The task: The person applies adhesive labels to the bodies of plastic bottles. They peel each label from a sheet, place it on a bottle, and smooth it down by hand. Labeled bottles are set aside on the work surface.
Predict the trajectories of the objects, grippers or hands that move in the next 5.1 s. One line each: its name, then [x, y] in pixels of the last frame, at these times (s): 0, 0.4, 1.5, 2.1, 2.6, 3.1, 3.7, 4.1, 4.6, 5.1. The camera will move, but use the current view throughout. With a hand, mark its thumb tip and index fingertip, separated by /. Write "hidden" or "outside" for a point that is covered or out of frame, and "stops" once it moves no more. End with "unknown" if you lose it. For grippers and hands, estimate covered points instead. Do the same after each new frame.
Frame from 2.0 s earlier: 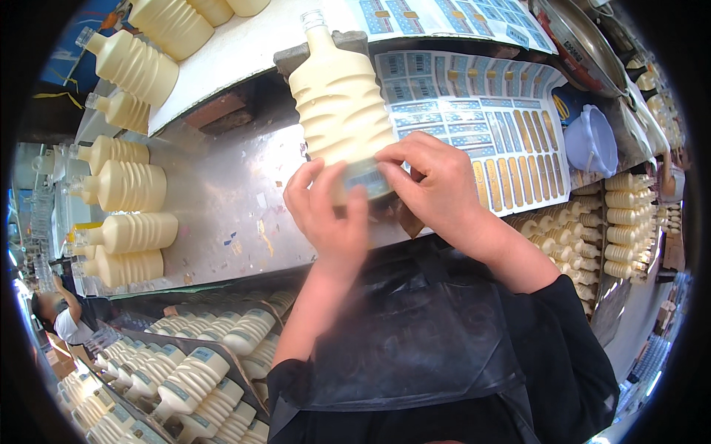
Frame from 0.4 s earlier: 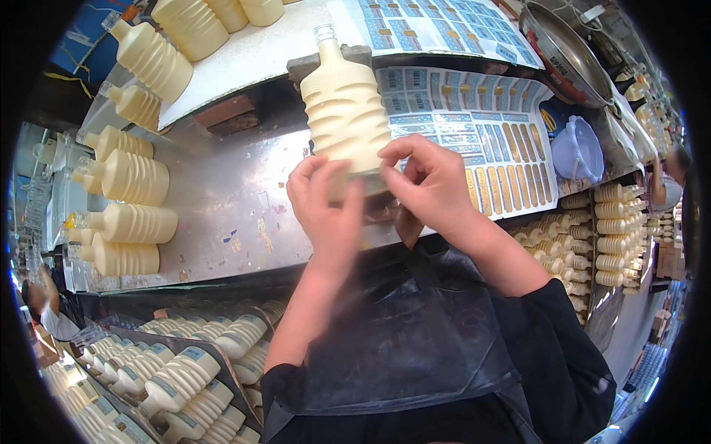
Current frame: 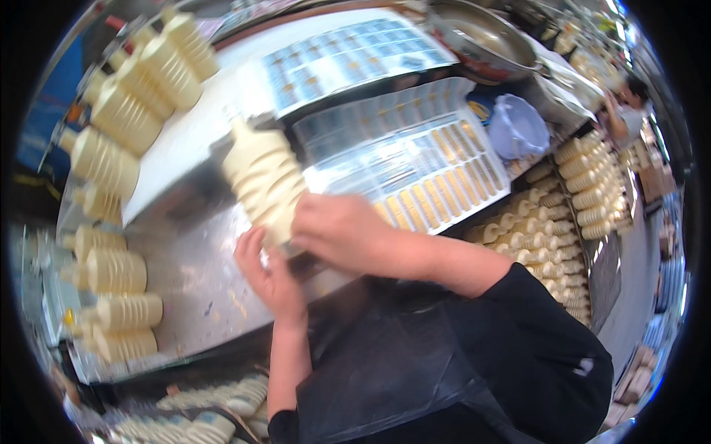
cream ribbed bottle: [267, 180] [278, 191] [273, 187] stops
blue barcode label: [430, 145] [501, 96] [298, 235] stops
brown flat scraper: [456, 184] [516, 133] [360, 244] [360, 257] [360, 258] [364, 254] [360, 259] stops
left hand: [281, 245]/[268, 229] [288, 250]/[253, 228] [288, 236]/[258, 221] [286, 238]/[259, 225] [286, 236]/[256, 225] [280, 240]/[255, 225] [286, 240]/[256, 224] [292, 241]/[256, 225] [299, 240]/[257, 225] [284, 239]/[255, 224]
right hand: [301, 238]/[307, 229] [505, 97]/[505, 101] [306, 219]/[313, 214] [312, 224]/[322, 189] [314, 225]/[321, 192] [314, 217]/[318, 191] [313, 224]/[320, 192] stops

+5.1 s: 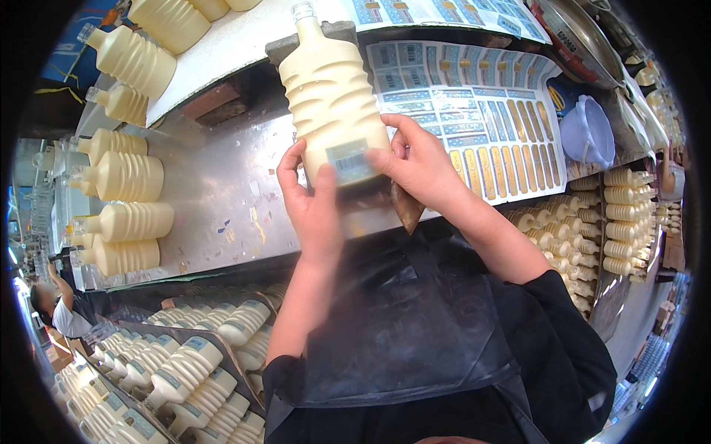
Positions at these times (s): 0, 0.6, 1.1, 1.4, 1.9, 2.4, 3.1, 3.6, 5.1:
brown flat scraper: [407, 206] [406, 208] [366, 154] [340, 202] [376, 139] [336, 199] [380, 146] [366, 161] [414, 107]
left hand: [332, 165]/[300, 142] [338, 168]/[301, 142] [347, 173]/[297, 139] [318, 170]/[297, 141] [331, 153]/[293, 136] [307, 145]/[300, 131] [327, 152]/[295, 131] [317, 147]/[296, 128] [313, 156]/[290, 132]
right hand: [366, 156]/[381, 123] [365, 156]/[381, 122] [376, 138]/[368, 116] [375, 204]/[357, 200] [384, 147]/[387, 117] [360, 198]/[344, 191] [379, 153]/[385, 130] [376, 156]/[384, 132] [421, 107]/[415, 98]

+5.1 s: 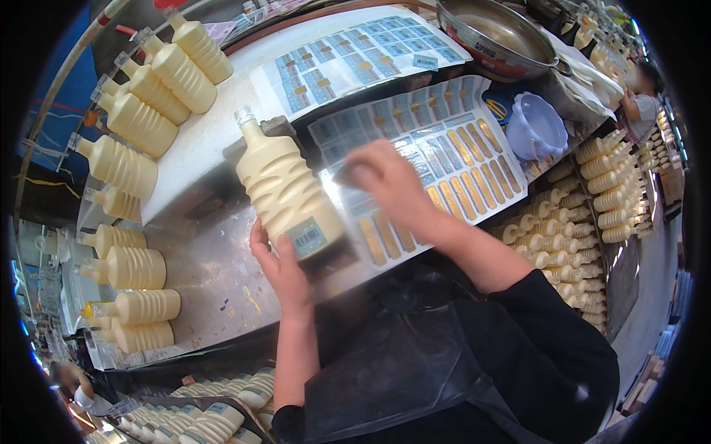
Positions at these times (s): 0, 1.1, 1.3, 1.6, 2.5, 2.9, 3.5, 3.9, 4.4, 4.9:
brown flat scraper: [353, 175] [432, 245] [443, 255] [443, 206] [439, 222] [444, 226] [459, 227] [388, 216] [333, 182] [334, 179]
narrow blue strip label: hidden hidden hidden [412, 184] [411, 189] [418, 185] [402, 205] [316, 200] [269, 166] [268, 161]
left hand: [282, 235]/[262, 218] [273, 253]/[260, 234] [300, 259]/[289, 242] [347, 265]/[351, 256] [403, 224]/[403, 206] [414, 200]/[408, 185] [391, 218]/[384, 209] [300, 214]/[293, 218] [247, 171]/[252, 177] [246, 171]/[248, 175]
right hand: [359, 174]/[353, 167] [426, 217]/[424, 209] [418, 228]/[413, 221] [421, 173]/[417, 165] [425, 185]/[423, 179] [427, 190]/[427, 185] [416, 202]/[422, 196] [335, 190]/[345, 190] [278, 154]/[282, 154] [284, 149]/[293, 141]

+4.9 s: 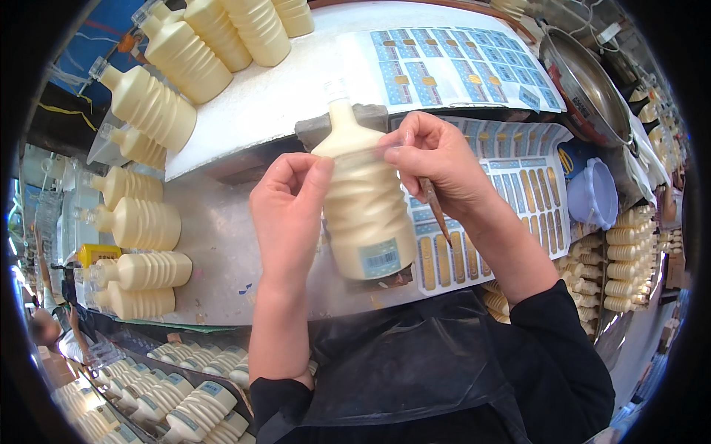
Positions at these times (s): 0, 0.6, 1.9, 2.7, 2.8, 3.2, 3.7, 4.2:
brown flat scraper: [435, 208] [452, 231] [470, 320] [459, 330] [462, 330] [462, 333] [461, 335] [474, 328]
narrow blue strip label: [358, 158] [336, 186] [391, 272] [397, 276] [401, 275] [402, 274] [402, 277] [406, 272]
left hand: [326, 161]/[325, 165] [310, 180]/[327, 157] [375, 267]/[362, 264] [389, 275]/[381, 273] [388, 276]/[381, 274] [388, 276]/[380, 274] [384, 277]/[378, 273] [382, 276]/[377, 277]
right hand: [385, 152]/[396, 145] [406, 149]/[385, 137] [404, 277]/[407, 259] [412, 284]/[395, 261] [416, 283]/[398, 259] [414, 289]/[391, 257] [415, 291]/[386, 262] [424, 287]/[398, 256]

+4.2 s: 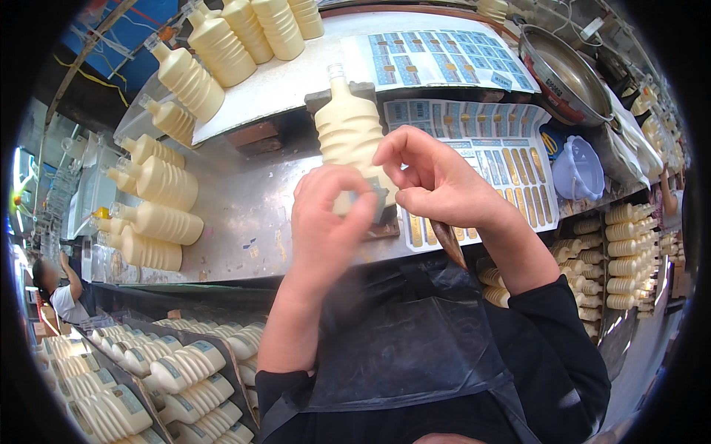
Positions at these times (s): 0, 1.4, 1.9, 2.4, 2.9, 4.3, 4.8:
brown flat scraper: [448, 241] [406, 173] [396, 166] [407, 159] [400, 165] [411, 155] [419, 166]
narrow blue strip label: [383, 189] [350, 122] [351, 123] [355, 124] [350, 127] [360, 124] [367, 127]
left hand: [364, 196]/[360, 196] [331, 130]/[319, 119] [319, 121]/[319, 118] [322, 120]/[322, 117] [325, 124]/[325, 117] [331, 126]/[327, 115] [336, 143]/[327, 121]
right hand: [398, 199]/[373, 166] [375, 112]/[377, 116] [379, 110]/[382, 117] [384, 106]/[382, 108] [367, 111]/[374, 111] [381, 108]/[379, 114] [388, 120]/[374, 129]

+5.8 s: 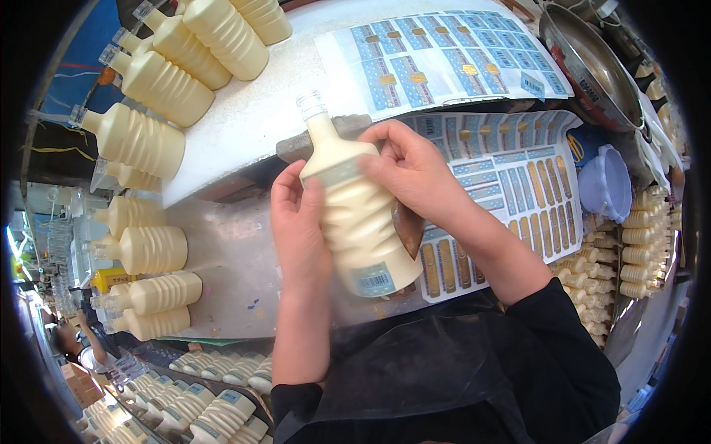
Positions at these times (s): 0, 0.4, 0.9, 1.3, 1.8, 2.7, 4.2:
brown flat scraper: [408, 229] [423, 224] [422, 265] [432, 258] [430, 248] [418, 216] [306, 204]
left hand: [304, 177]/[303, 164] [304, 180]/[295, 163] [330, 206]/[317, 171] [338, 208]/[312, 171] [351, 206]/[312, 172] [299, 174]/[302, 164] [275, 178]/[309, 159]
right hand: [359, 163]/[364, 148] [383, 155]/[368, 146] [399, 190]/[381, 162] [399, 184]/[379, 156] [398, 178]/[383, 155] [369, 147]/[367, 146] [338, 234]/[307, 219]

